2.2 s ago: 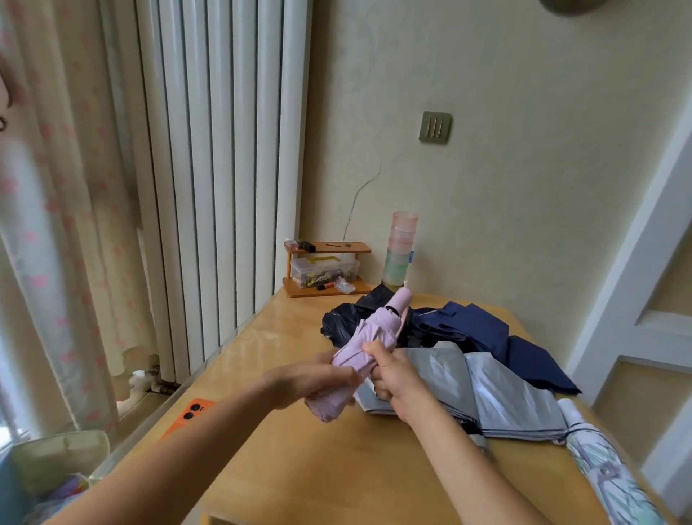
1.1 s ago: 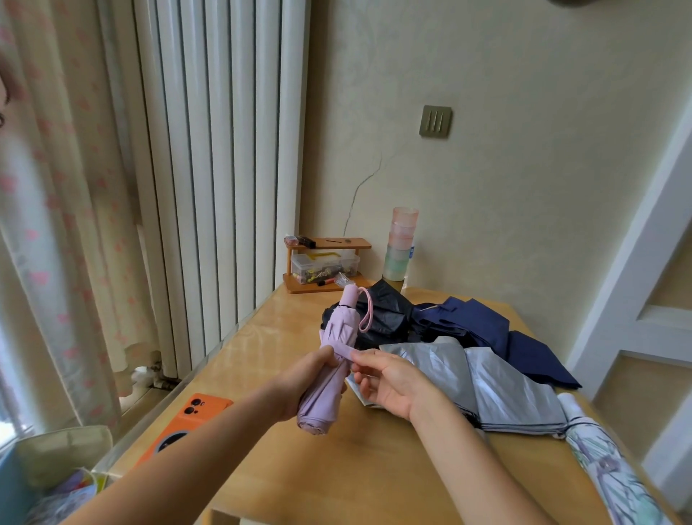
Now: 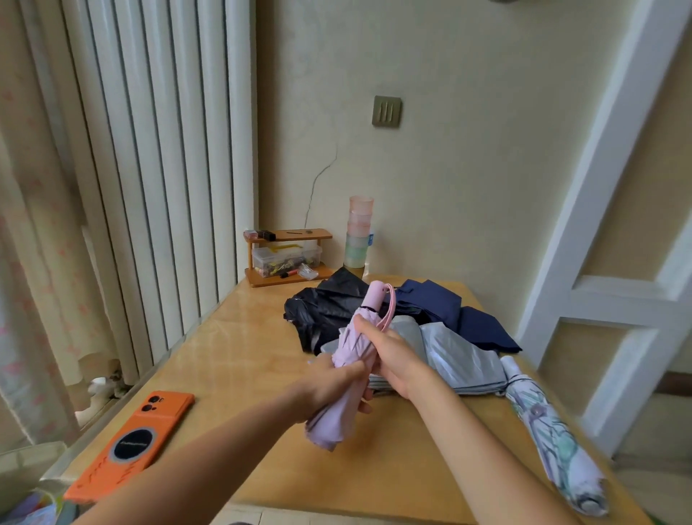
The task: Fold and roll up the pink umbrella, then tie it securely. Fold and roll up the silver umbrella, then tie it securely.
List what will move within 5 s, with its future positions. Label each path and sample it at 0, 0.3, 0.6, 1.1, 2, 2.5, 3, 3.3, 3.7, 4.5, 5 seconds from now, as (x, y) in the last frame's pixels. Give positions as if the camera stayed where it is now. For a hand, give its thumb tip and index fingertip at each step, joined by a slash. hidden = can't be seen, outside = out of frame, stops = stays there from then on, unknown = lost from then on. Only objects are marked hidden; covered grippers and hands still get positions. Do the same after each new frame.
pink folding umbrella: (350, 368) (455, 378) (512, 406) (542, 427) (520, 427) (461, 362) stops
silver folding umbrella: (435, 355) (435, 355) (435, 355) (435, 355) (389, 357) (357, 373) (343, 372) (354, 371) (345, 332) (341, 323) (311, 335)
left hand: (366, 373)/(364, 380) (446, 400)/(433, 389) (521, 410)/(496, 399) (497, 395)/(498, 411) (385, 389)/(401, 372) (322, 371)/(331, 372) (332, 374)/(321, 354) (336, 370)/(327, 362) (343, 337)/(356, 354) (305, 329)/(296, 312) (309, 336)/(304, 336)
right hand: (355, 314)/(350, 323) (540, 322)/(500, 328) (590, 379)/(567, 397) (505, 387)/(533, 379) (479, 400)/(519, 385) (405, 348)/(403, 362) (351, 354)/(348, 353) (355, 341)/(371, 320) (355, 321)/(345, 329) (340, 311)/(338, 301) (328, 295)/(341, 265)

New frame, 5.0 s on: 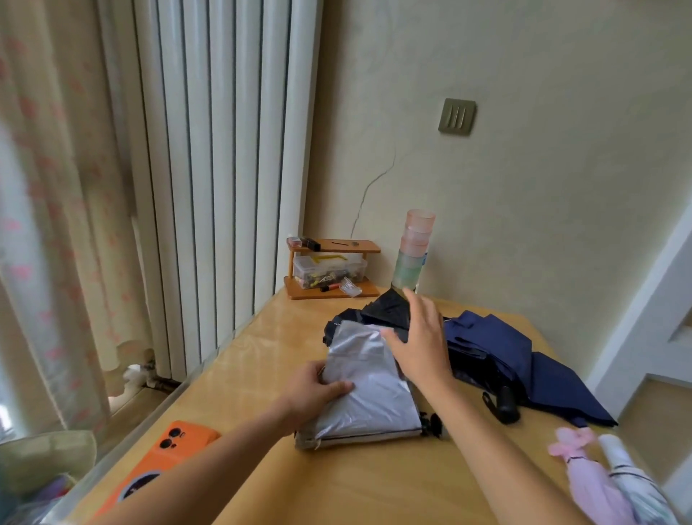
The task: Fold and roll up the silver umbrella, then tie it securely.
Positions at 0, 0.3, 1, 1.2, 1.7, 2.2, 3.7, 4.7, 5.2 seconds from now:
silver folding umbrella: (364, 390) (361, 373) (362, 363) (364, 363) (365, 366) (366, 395) stops
left hand: (356, 380)/(349, 376) (351, 355)/(340, 367) (341, 397)/(358, 390) (344, 398)/(358, 391) (335, 398)/(340, 376) (326, 381)/(314, 411) (359, 438)/(365, 412) (351, 426)/(350, 387) (354, 445)/(351, 391)
right hand: (382, 329)/(400, 295) (380, 379)/(386, 384) (383, 367)/(400, 355) (381, 337)/(392, 333) (381, 408)/(381, 404) (413, 430)/(397, 412) (391, 438)/(386, 434) (362, 428)/(372, 386) (360, 443)/(368, 398)

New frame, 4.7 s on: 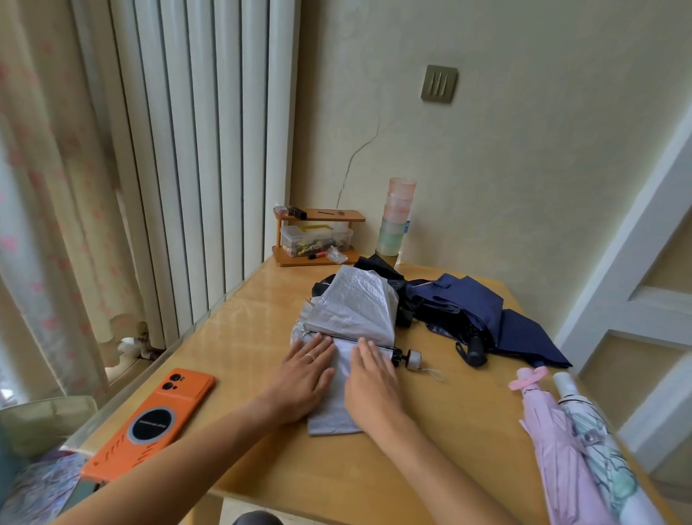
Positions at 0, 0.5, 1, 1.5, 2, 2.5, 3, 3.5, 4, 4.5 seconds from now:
left hand: (335, 366)/(335, 338) (337, 380)/(336, 342) (349, 365)/(351, 361) (379, 418)/(367, 358) (378, 416)/(367, 357) (354, 389)/(354, 351) (349, 408)/(352, 358) (330, 362)/(330, 358) (291, 326)/(316, 345) (307, 345)/(295, 334)
right hand: (346, 371)/(355, 336) (343, 379)/(352, 347) (382, 380)/(369, 378) (377, 391)/(376, 366) (369, 399)/(359, 370) (374, 396)/(374, 363) (358, 394)/(364, 359) (395, 323)/(394, 315) (368, 314)/(367, 307) (371, 411)/(356, 408)

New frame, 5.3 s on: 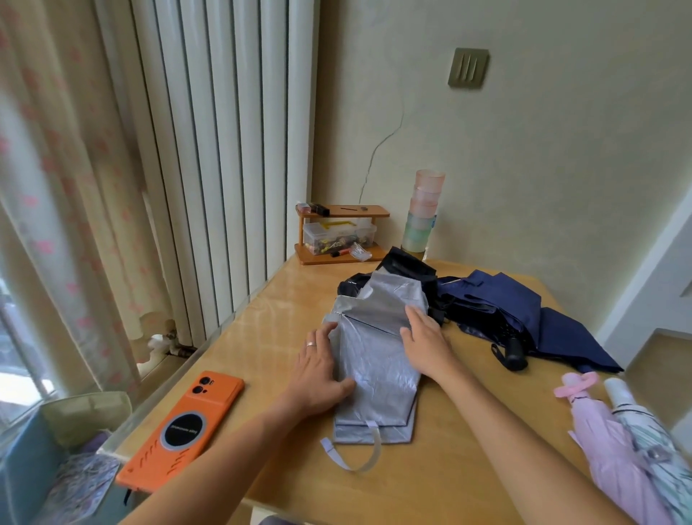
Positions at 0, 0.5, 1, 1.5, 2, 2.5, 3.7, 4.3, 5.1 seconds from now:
left hand: (354, 377)/(335, 325) (356, 377)/(358, 334) (355, 381)/(371, 343) (367, 376)/(365, 354) (386, 398)/(398, 364) (387, 397)/(398, 364) (376, 386)/(369, 338) (376, 385)/(369, 340) (339, 318)/(329, 325)
right hand: (404, 326)/(409, 304) (380, 351)/(386, 323) (375, 399)/(383, 369) (393, 422)/(386, 388) (383, 462)/(369, 444) outside (412, 325)/(419, 312) (420, 292)/(428, 293) (403, 407)/(401, 409)

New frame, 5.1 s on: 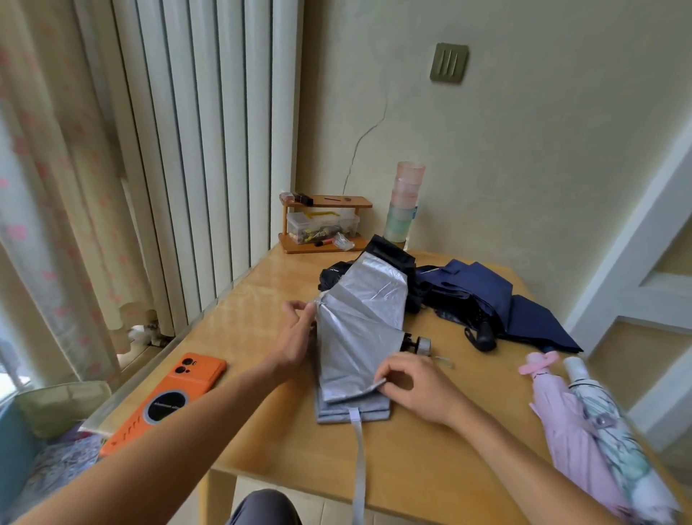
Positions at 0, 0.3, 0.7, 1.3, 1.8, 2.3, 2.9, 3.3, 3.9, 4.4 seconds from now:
left hand: (319, 301)/(311, 309) (324, 318)/(304, 298) (322, 334)/(314, 299) (374, 380)/(376, 337) (377, 396)/(374, 337) (377, 397)/(374, 337) (358, 392)/(369, 342) (355, 376)/(360, 333) (344, 348)/(345, 337) (317, 325)/(327, 336)
right hand: (378, 384)/(377, 385) (383, 395)/(377, 396) (383, 396)/(379, 396) (378, 364)/(370, 364) (391, 360)/(392, 355) (390, 388)/(389, 388) (385, 349)/(371, 352) (395, 288)/(405, 290) (386, 299)/(391, 299) (384, 366)/(379, 364)

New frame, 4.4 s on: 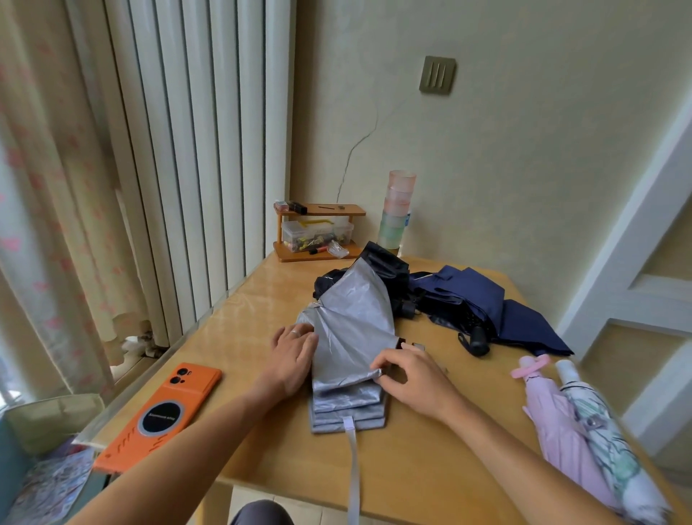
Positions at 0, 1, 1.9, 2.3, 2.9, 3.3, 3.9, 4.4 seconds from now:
left hand: (312, 333)/(322, 343) (339, 360)/(344, 350) (335, 360)/(339, 357) (350, 365)/(355, 328) (357, 390)/(352, 331) stops
right hand: (379, 373)/(374, 370) (379, 383)/(378, 386) (374, 395)/(376, 393) (380, 398)/(382, 397) (361, 360)/(361, 361) (373, 324)/(372, 320) (369, 290)/(379, 283) (381, 279)/(390, 272)

